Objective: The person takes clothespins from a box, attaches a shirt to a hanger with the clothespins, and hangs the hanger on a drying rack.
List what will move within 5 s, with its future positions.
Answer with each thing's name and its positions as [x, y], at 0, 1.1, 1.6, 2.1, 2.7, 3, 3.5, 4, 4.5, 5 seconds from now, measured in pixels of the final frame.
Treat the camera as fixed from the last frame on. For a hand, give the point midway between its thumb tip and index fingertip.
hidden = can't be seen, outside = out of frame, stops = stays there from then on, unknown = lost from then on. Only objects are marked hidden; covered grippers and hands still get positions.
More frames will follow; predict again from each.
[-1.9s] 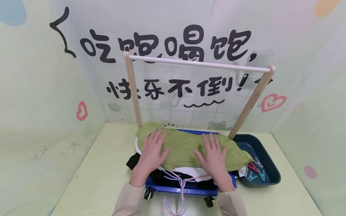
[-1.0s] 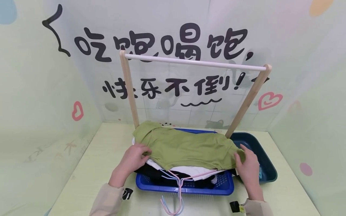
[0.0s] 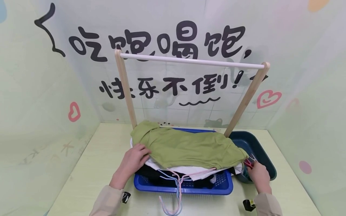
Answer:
green T-shirt: [185, 149] [185, 142] [185, 142] [186, 142] [185, 142] [185, 142] [185, 143] [185, 143] [180, 144] [169, 144]
pink wire hanger: [180, 176] [188, 147] [189, 136] [188, 130] stops
turquoise clothespin: hidden hidden [251, 161] [249, 156] [235, 149] [227, 147] [211, 145] [200, 144] [185, 143] [172, 142]
left hand: [145, 154] [145, 148] stops
right hand: [245, 168] [244, 171] [248, 161] [245, 153] [231, 146] [223, 144] [207, 142] [195, 140] [180, 139] [168, 139]

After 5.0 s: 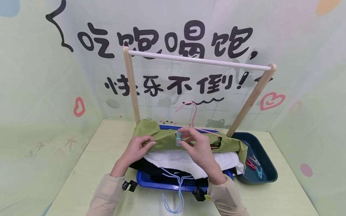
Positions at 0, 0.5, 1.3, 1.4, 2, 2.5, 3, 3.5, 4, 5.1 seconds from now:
green T-shirt: [173, 142] [201, 143] [193, 143] [193, 142] [192, 142] [193, 142] [201, 142] [187, 143] [189, 142] [190, 142]
turquoise clothespin: [178, 139] [167, 137] [160, 136] stops
right hand: [173, 137] [161, 134] [154, 135] [154, 135] [153, 134] [158, 134] [168, 137] [182, 141] [195, 143] [221, 152]

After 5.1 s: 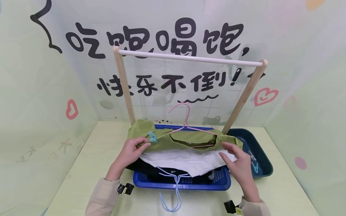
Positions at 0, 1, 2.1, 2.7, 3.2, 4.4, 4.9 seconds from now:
turquoise clothespin: [256, 168] hidden [254, 162] hidden hidden [251, 149] [246, 139]
right hand: [216, 150] [239, 156] [250, 161] [248, 165] [248, 165] [248, 148] [243, 136]

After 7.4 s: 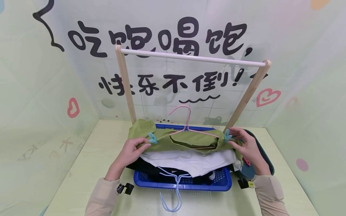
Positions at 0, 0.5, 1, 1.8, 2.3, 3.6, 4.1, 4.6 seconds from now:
green T-shirt: [185, 142] [186, 141] [190, 138] [204, 127] [210, 123] [213, 124] stops
pink wire hanger: [187, 128] [187, 128] [192, 125] [213, 99] [222, 88] [222, 91] stops
turquoise clothespin: [152, 139] [153, 139] [155, 132] [175, 101] [184, 88] [188, 89] [189, 88] [191, 87]
turquoise clothespin: [228, 136] [228, 137] [234, 134] [255, 122] [264, 115] [264, 120] stops
left hand: [145, 146] [145, 146] [148, 137] [167, 107] [175, 93] [180, 94] [180, 93] [180, 91]
right hand: [224, 136] [226, 140] [233, 137] [253, 127] [261, 119] [261, 124] stops

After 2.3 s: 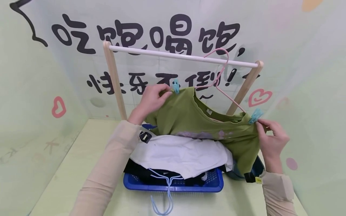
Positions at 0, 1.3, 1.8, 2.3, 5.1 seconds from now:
turquoise clothespin: [176, 88] [181, 89] [182, 88] [184, 87] [187, 84]
turquoise clothespin: [256, 116] [256, 121] [255, 121] stops
left hand: [167, 93] [173, 93] [173, 93] [173, 90] [131, 158]
right hand: [253, 120] [253, 125] stops

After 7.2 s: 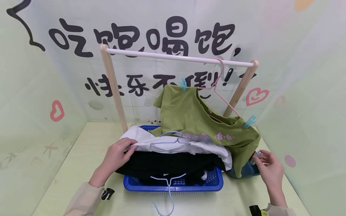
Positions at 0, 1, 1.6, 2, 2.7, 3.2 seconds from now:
gray clothespin: [256, 157] [233, 153] [213, 150] [200, 148] [175, 148] [163, 146]
white shirt: [177, 146] [177, 145] [177, 146] [177, 146] [170, 144] [162, 145]
light blue wire hanger: [177, 142] [177, 138] stops
right hand: [251, 154] [228, 151] [209, 149] [196, 148] [171, 148] [159, 145]

